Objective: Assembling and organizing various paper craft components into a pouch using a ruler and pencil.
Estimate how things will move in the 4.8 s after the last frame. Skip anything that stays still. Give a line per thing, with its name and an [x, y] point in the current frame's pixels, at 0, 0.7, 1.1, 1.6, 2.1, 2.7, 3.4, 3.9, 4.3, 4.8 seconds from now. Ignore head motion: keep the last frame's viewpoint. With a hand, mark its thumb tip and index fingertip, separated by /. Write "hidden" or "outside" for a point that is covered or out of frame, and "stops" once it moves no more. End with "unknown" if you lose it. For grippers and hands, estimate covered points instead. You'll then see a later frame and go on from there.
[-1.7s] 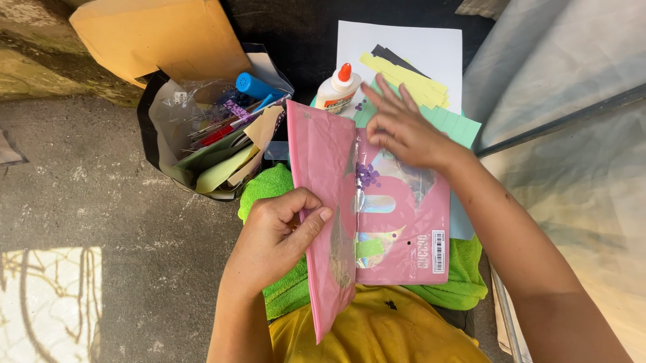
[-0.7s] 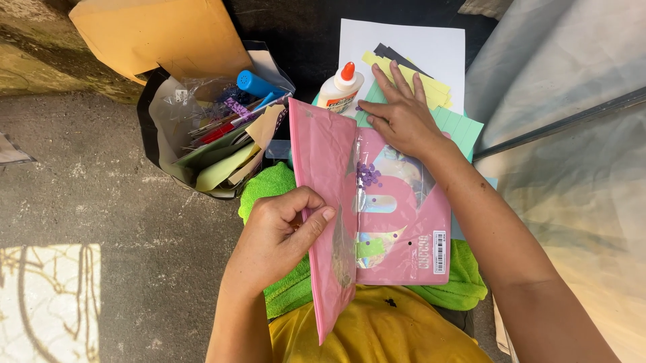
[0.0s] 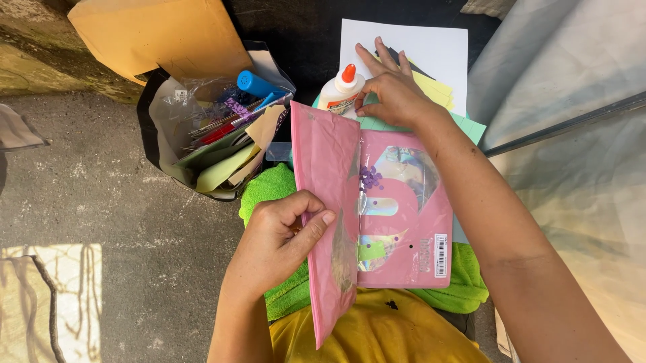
right hand: [362, 116]/[359, 106] [371, 110]/[379, 110] [379, 169]/[384, 166] [375, 164]/[377, 161] [377, 149]/[374, 152] [372, 116]/[365, 108] [371, 111]/[358, 96] [379, 155]/[387, 156] [387, 172]/[380, 169] [383, 173]/[383, 165]

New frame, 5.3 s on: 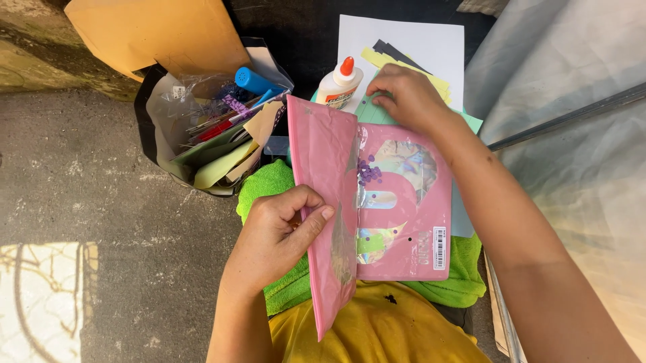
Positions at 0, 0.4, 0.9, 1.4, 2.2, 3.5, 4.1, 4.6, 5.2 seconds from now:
right hand: [378, 102]/[372, 97] [376, 108]/[368, 99] [371, 102]/[375, 102] [390, 131]/[389, 130] [391, 166]/[377, 171] [363, 256]/[358, 180] [388, 224]/[395, 134] [388, 236]/[375, 158] [374, 195]/[381, 131]

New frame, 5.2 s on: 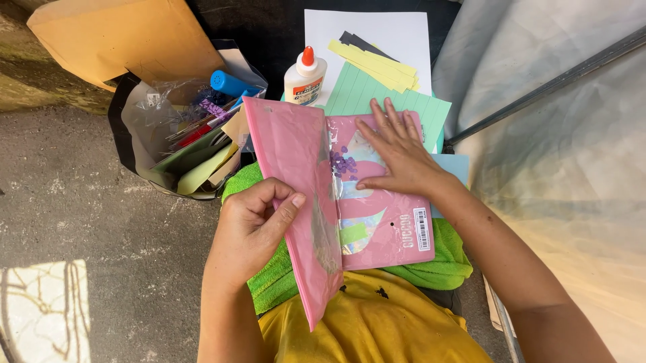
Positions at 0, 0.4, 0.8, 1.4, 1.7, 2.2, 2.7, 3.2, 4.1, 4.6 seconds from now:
pink plastic pouch: [335, 196] [334, 196] [334, 197] [346, 196] [388, 188] [386, 190] [426, 198] [315, 242] [181, 66] [198, 67]
left hand: [299, 197]/[298, 209] [295, 198]/[295, 211] [292, 198]/[292, 210] [328, 211]/[326, 191] [391, 212]/[352, 147] [372, 204]/[352, 164] [351, 214]/[318, 166] [248, 258]/[262, 235] [122, 90]/[132, 82] [138, 75]/[154, 67]
right hand: [356, 186]/[357, 121] [348, 189]/[362, 140] [335, 198]/[348, 146] [439, 223]/[446, 200] [447, 236]/[437, 222] [418, 227]/[411, 214] [493, 230]/[480, 231] [380, 229]/[342, 218] [362, 172]/[366, 143] [363, 177]/[368, 148]

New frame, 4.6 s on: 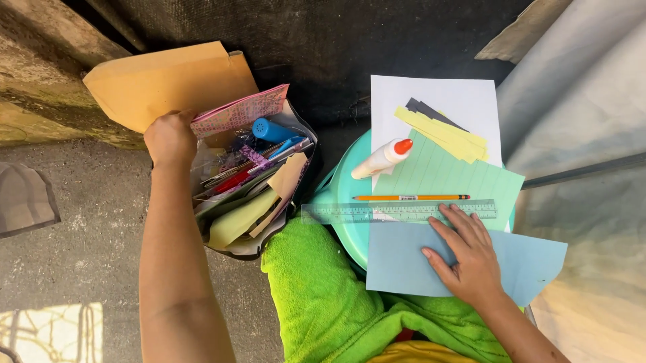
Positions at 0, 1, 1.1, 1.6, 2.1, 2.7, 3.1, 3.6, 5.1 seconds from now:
pink plastic pouch: [238, 114] [242, 134] [239, 134] [267, 146] stops
clear plastic ruler: [399, 212] [399, 212] [399, 212] [399, 212] [399, 212] [419, 208] [395, 299] [361, 315] [372, 319]
yellow pencil: [412, 198] [412, 198] [412, 198] [412, 198] [444, 192] [366, 216] [331, 267] [314, 297] [357, 168]
white glue bottle with orange cap: [382, 159] [382, 159] [382, 159] [382, 159] [382, 159] [382, 159] [382, 159] [382, 159] [375, 146]
blue paper rectangle: [462, 262] [462, 262] [462, 262] [462, 262] [474, 257] [478, 267] [565, 205] [463, 200] [453, 233]
white paper sheet: [437, 157] [437, 157] [437, 157] [437, 157] [437, 157] [437, 157] [437, 157] [437, 157] [427, 179]
yellow paper strips: [444, 135] [444, 135] [444, 135] [444, 135] [444, 135] [444, 135] [444, 135] [444, 135] [439, 155]
left hand: [180, 123]/[195, 114] [211, 165]/[206, 140] [208, 161]/[206, 139] [343, 187]/[345, 186] [404, 191]/[409, 189] [348, 223]/[339, 195] [317, 272]/[317, 265] [306, 317]/[298, 298] [375, 162]/[366, 139]
right hand: [423, 249]/[429, 219] [419, 247]/[428, 219] [418, 248]/[427, 218] [420, 246]/[428, 217] [420, 286]/[430, 241] [484, 283]/[453, 266] [558, 251]/[556, 223] [438, 229]/[430, 198] [490, 158]/[490, 131]

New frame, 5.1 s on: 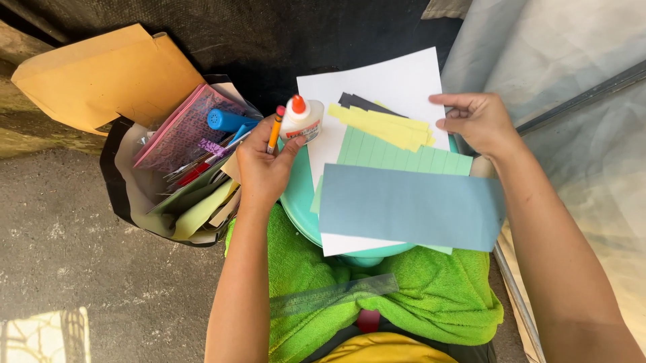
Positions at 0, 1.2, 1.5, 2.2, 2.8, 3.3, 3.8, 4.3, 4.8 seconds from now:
yellow pencil: [273, 144] [272, 152] [267, 237] [310, 245] [343, 204] [342, 201] [292, 128] [300, 135] [259, 124]
white glue bottle with orange cap: [301, 121] [308, 116] [309, 117] [309, 117] [309, 117] [309, 117] [309, 117] [316, 117] [283, 119]
blue paper rectangle: [411, 207] [398, 215] [400, 218] [403, 223] [418, 193] [416, 183] [409, 181] stops
green lined paper: [392, 161] [342, 208] stops
left hand: [305, 138]/[292, 115] [302, 137]/[286, 117] [287, 181]/[319, 156] [336, 221]/[331, 205] [368, 181]/[369, 172] [374, 172]/[374, 162] [337, 112]/[299, 69] [337, 115]/[320, 92] [286, 92]/[267, 80]
right hand: [440, 126]/[438, 97] [360, 251]/[354, 211] [361, 244]/[357, 221] [457, 219]/[477, 180] [504, 209]/[518, 180] [428, 211]/[441, 174] [325, 233]/[331, 179] [330, 224]/[338, 180] [332, 219]/[339, 179]

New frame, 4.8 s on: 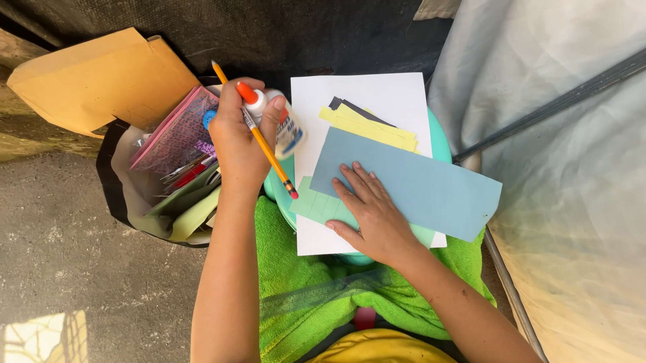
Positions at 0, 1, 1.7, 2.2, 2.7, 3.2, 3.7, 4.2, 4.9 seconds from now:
yellow pencil: [254, 128] [449, 107] [440, 104] [326, 96] [275, 155] [286, 162] [276, 115] [268, 121] [265, 124]
white glue bottle with orange cap: [277, 123] [458, 112] [454, 115] [445, 115] stops
blue paper rectangle: [406, 183] [406, 183] [406, 183] [406, 183] [406, 183] [406, 185] [404, 183] [399, 179] [400, 197]
left hand: [280, 96]/[262, 84] [476, 126]/[480, 103] [472, 133]/[482, 83] [340, 60]/[370, 43] [333, 118]/[331, 123] [334, 117]/[325, 124] [327, 113]/[318, 138] [314, 99]/[318, 132] [309, 101]/[316, 131]
right hand: [326, 222]/[334, 182] [337, 223]/[338, 187] [337, 224]/[337, 186] [330, 223]/[337, 185] [328, 222]/[335, 186] [347, 201]/[343, 185] [340, 206]/[338, 182] [386, 220]/[385, 196] [455, 249]/[433, 230]

